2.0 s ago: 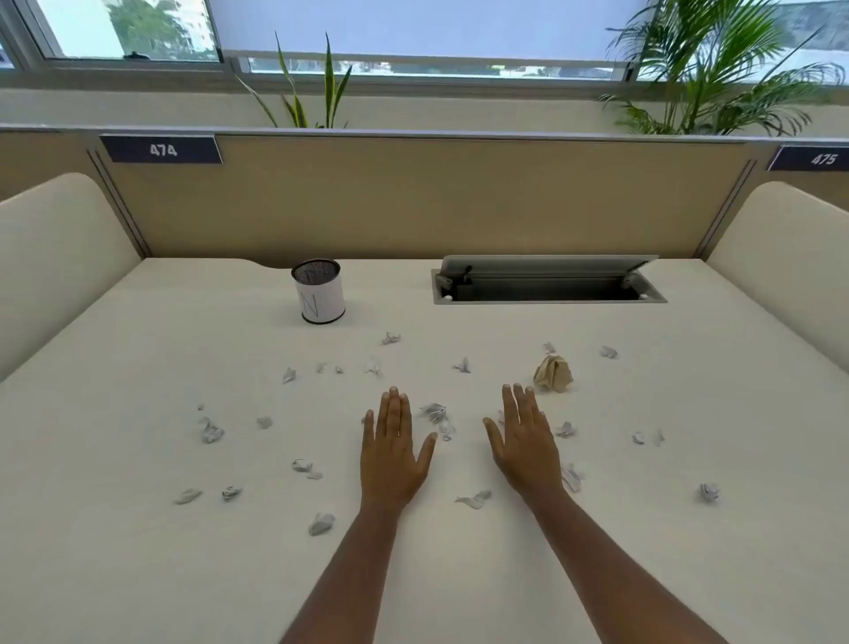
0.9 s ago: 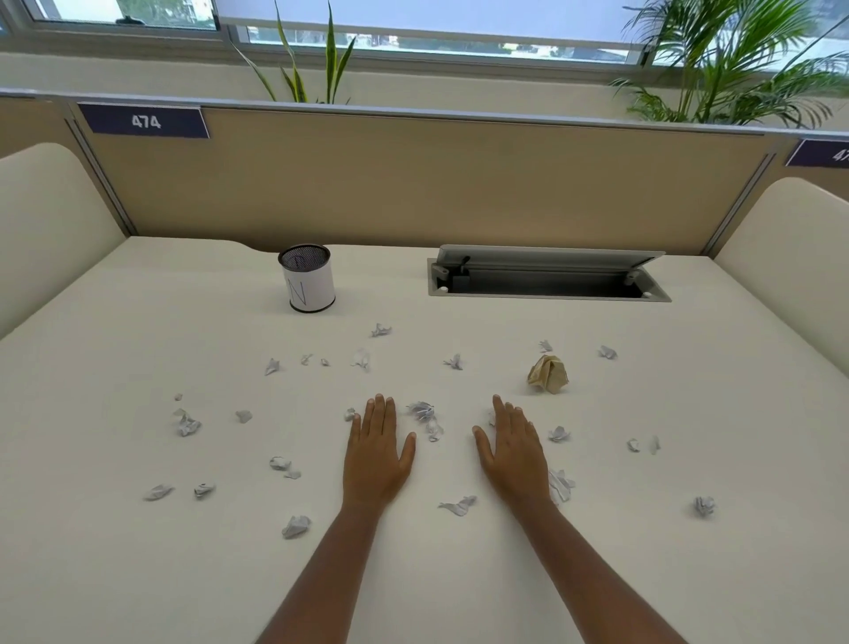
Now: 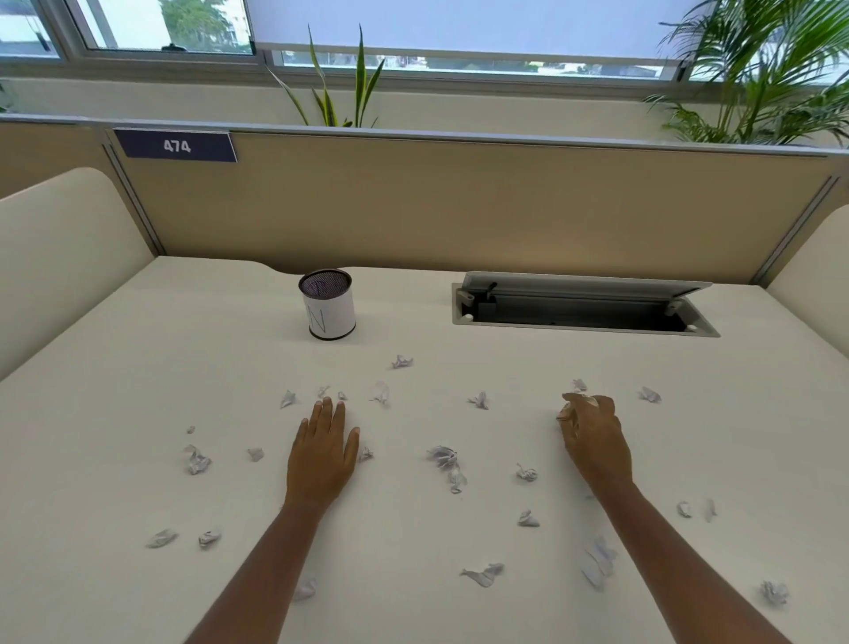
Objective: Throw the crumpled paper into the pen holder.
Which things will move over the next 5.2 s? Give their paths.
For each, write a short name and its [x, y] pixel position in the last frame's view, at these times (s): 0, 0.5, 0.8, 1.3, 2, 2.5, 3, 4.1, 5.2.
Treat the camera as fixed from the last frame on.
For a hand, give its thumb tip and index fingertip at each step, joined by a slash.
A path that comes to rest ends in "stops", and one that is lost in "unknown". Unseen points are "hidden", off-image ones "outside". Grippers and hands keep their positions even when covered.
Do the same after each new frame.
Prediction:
crumpled brown paper: [584, 404] [425, 336] [334, 270] [311, 286] hidden hidden hidden hidden hidden
left hand: [358, 426]/[336, 436] [335, 410]/[319, 411] [322, 407]/[307, 383] [290, 407]/[281, 379] [298, 384]/[308, 375] [328, 270]/[316, 246] [341, 388]/[336, 372] [309, 336]/[315, 306] [201, 379]/[206, 361]
right hand: [570, 418]/[567, 400] [423, 346]/[423, 332] [335, 281]/[340, 265] [335, 289]/[323, 264] [403, 385]/[406, 367] [402, 387]/[404, 371] [396, 381]/[405, 369] [377, 401]/[370, 385] [339, 279]/[328, 266]

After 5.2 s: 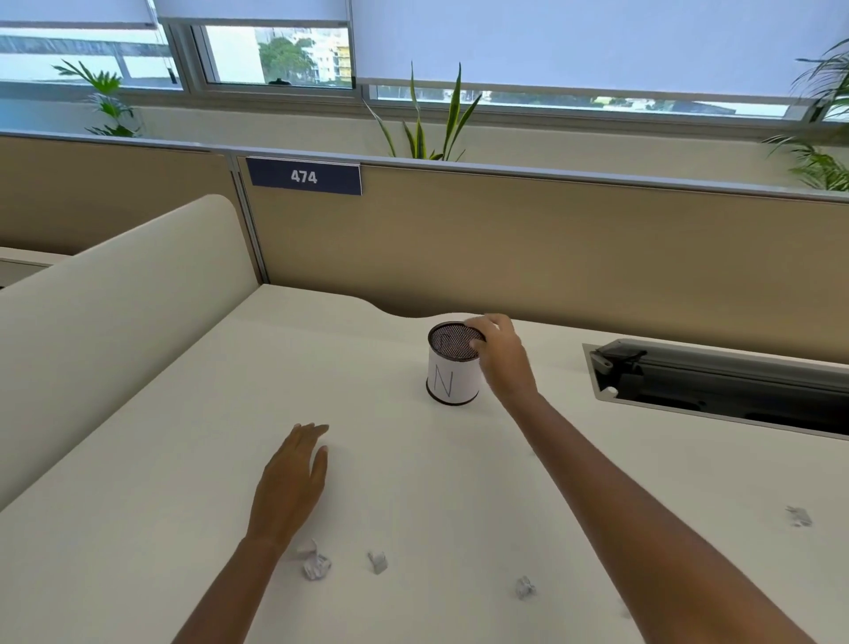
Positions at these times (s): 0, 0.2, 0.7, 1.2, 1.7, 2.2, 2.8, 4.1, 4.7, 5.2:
crumpled white paper ball: [316, 566] [316, 566] [316, 566] [316, 566] [326, 552] [427, 525] [463, 361] hidden hidden hidden
small crumpled white paper: [377, 562] [377, 562] [377, 562] [377, 562] [410, 541] [442, 523] [464, 359] hidden hidden hidden
small crumpled white paper: outside outside outside outside outside outside outside outside [418, 592] [472, 523]
left hand: [319, 447]/[323, 422] [303, 451]/[315, 437] [300, 481]/[307, 469] [333, 504]/[318, 481] [337, 560]/[343, 536] [439, 517]/[429, 509] [390, 562]/[400, 517] [236, 618]/[273, 566] outside/[313, 639] [298, 523]/[297, 509]
right hand: [482, 341]/[468, 324] [519, 404]/[523, 387] [485, 347]/[475, 347] [431, 427]/[419, 409] [384, 555]/[372, 547] [441, 515]/[430, 504] [464, 373]/[459, 360] [311, 643]/[312, 604] [360, 608]/[351, 603] [450, 512]/[441, 506]

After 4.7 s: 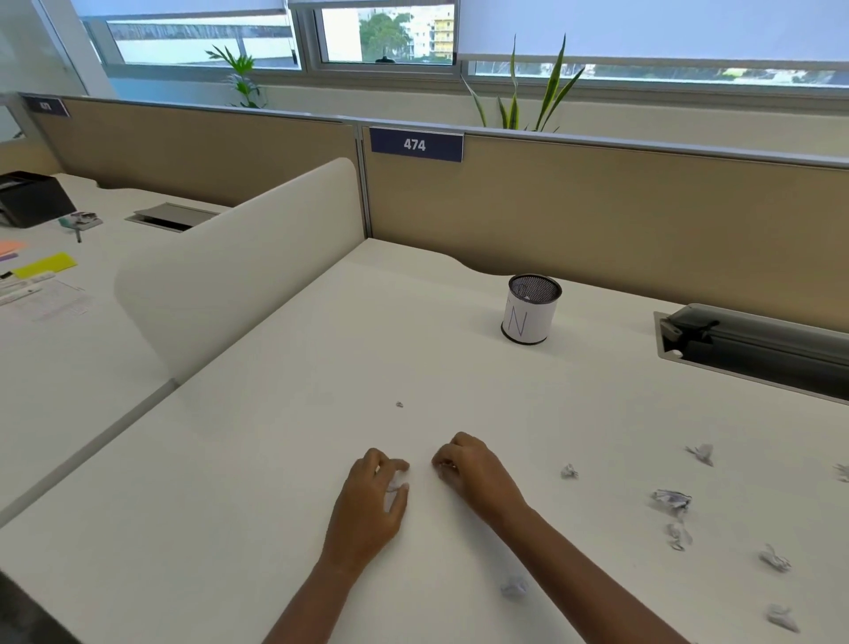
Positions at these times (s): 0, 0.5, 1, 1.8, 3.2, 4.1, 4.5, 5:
oblong crumpled white paper: [395, 485] hidden hidden [530, 284] hidden hidden hidden hidden
small crumpled white paper: [485, 454] [531, 418] [544, 288] hidden hidden hidden hidden hidden
small crumpled white paper: [495, 504] [495, 504] [495, 504] [495, 504] [495, 504] [493, 493] [551, 413] [552, 283]
left hand: [404, 484]/[407, 469] [400, 397]/[398, 390] [411, 379]/[406, 379] [528, 277]/[525, 279] [476, 430]/[476, 401] [471, 431]/[476, 402] [479, 420]/[484, 393] [504, 400]/[505, 370]
right hand: [441, 457]/[434, 456] [514, 409]/[507, 405] [550, 285]/[544, 286] [570, 392]/[565, 376] [563, 449]/[563, 437] [493, 490]/[491, 477] [546, 409]/[542, 409] [558, 284]/[551, 280]

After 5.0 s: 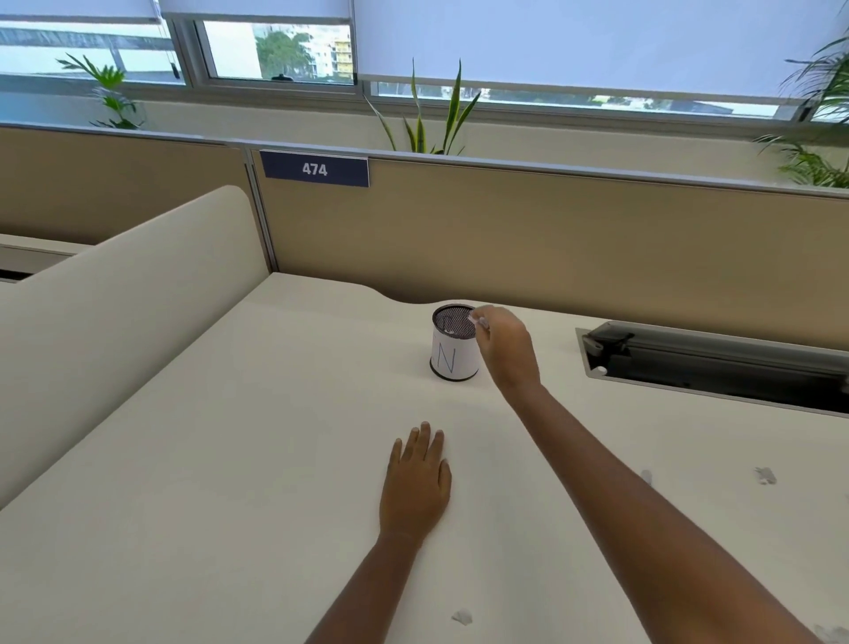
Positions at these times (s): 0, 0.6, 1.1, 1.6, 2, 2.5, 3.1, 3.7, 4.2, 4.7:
large crumpled white paper: [627, 545] [627, 545] [627, 545] [627, 545] [628, 541] [563, 502] [480, 388] [472, 325] hidden hidden
left hand: [442, 455]/[439, 418] [449, 487]/[441, 451] [446, 455]/[442, 420] [462, 490]/[457, 450] [461, 497]/[462, 459] [516, 464]/[561, 482] [465, 368]/[491, 367] [452, 278]/[451, 293] [510, 416]/[503, 388] [451, 496]/[451, 461]
right hand: [484, 320]/[476, 315] [502, 333]/[487, 320] [650, 474]/[634, 463] [672, 523]/[641, 502] [605, 545]/[610, 516] [556, 488]/[540, 463] [547, 476]/[552, 444] [550, 470]/[550, 434] [556, 469]/[554, 437] [549, 509]/[539, 482]

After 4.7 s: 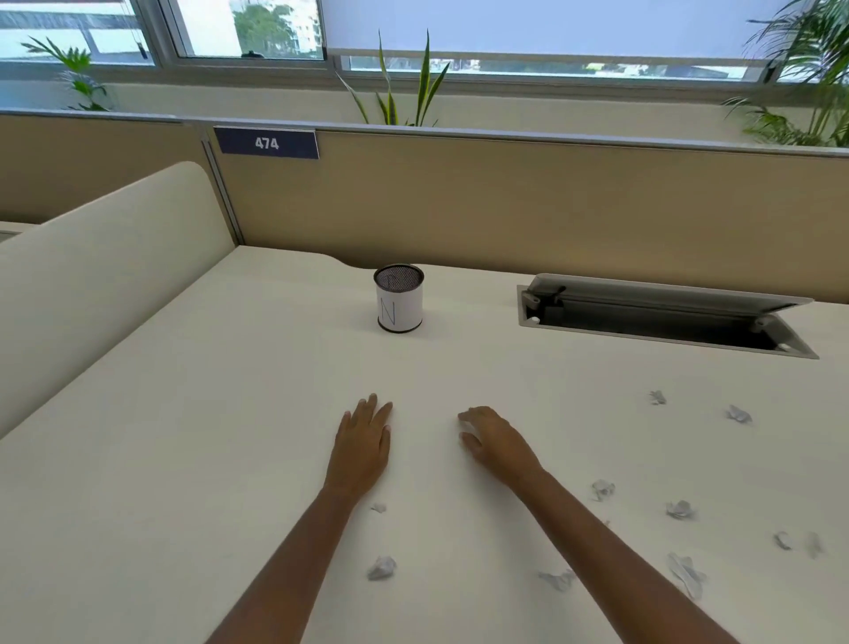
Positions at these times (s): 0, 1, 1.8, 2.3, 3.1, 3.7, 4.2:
crumpled white paper wad: [382, 568] [402, 486] [403, 437] [404, 411] [399, 277] hidden hidden
tiny white paper scrap: [378, 507] [378, 507] [393, 446] [402, 410] hidden hidden hidden
left hand: [382, 422]/[385, 395] [348, 455]/[369, 434] [359, 438]/[374, 423] [393, 399]/[413, 385] [379, 229]/[383, 250] [446, 377]/[451, 356] [468, 495]/[472, 462]
right hand: [464, 429]/[460, 409] [405, 485]/[387, 479] [413, 445]/[411, 446] [431, 397]/[421, 384] [451, 448]/[459, 413] [462, 417]/[462, 393] [493, 466]/[494, 436]

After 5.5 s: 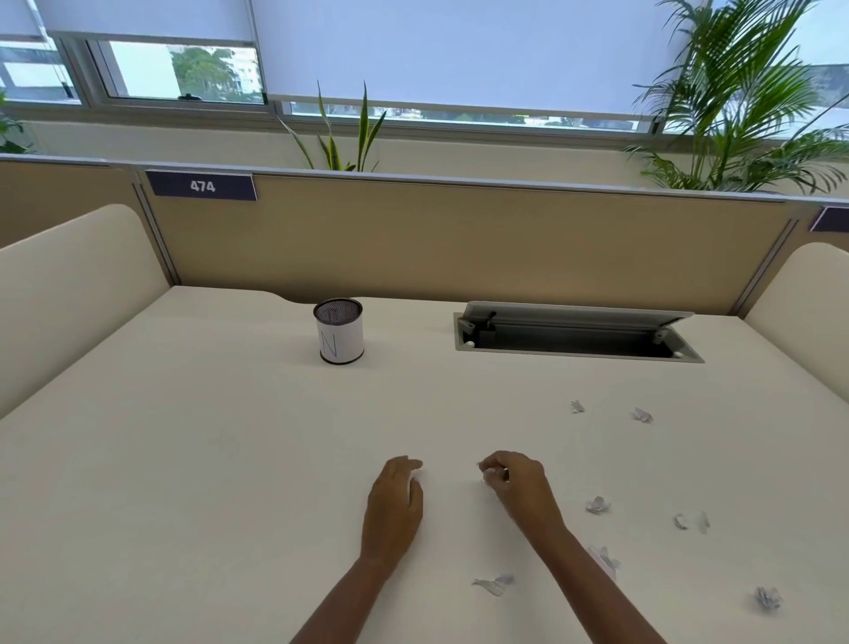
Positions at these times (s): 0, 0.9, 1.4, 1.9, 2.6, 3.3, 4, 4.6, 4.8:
twisted white paper scrap: hidden [361, 373] [338, 303] hidden hidden hidden hidden hidden hidden
small crumpled white paper: [503, 473] [361, 374] [338, 304] hidden hidden hidden hidden hidden hidden
small crumpled white paper: [577, 406] [577, 406] [577, 406] [577, 406] [577, 406] [547, 420] [516, 433] [482, 425] hidden
small crumpled white paper: [642, 416] [642, 416] [642, 416] [642, 416] [642, 416] [642, 416] [642, 416] [570, 421] [544, 423]
left hand: [409, 476]/[420, 457] [354, 364]/[371, 359] [320, 279]/[336, 284] [333, 278]/[343, 288] [486, 459]/[469, 425] [504, 478]/[490, 453] [519, 421]/[536, 416] [489, 413]/[496, 408] [465, 408]/[467, 396]
right hand: [495, 471]/[482, 468] [434, 449]/[443, 423] [435, 433]/[443, 401] [435, 434]/[443, 401] [509, 432]/[511, 419] [581, 415]/[565, 408] [577, 400]/[569, 396] [609, 422]/[596, 420] [531, 420]/[535, 426]

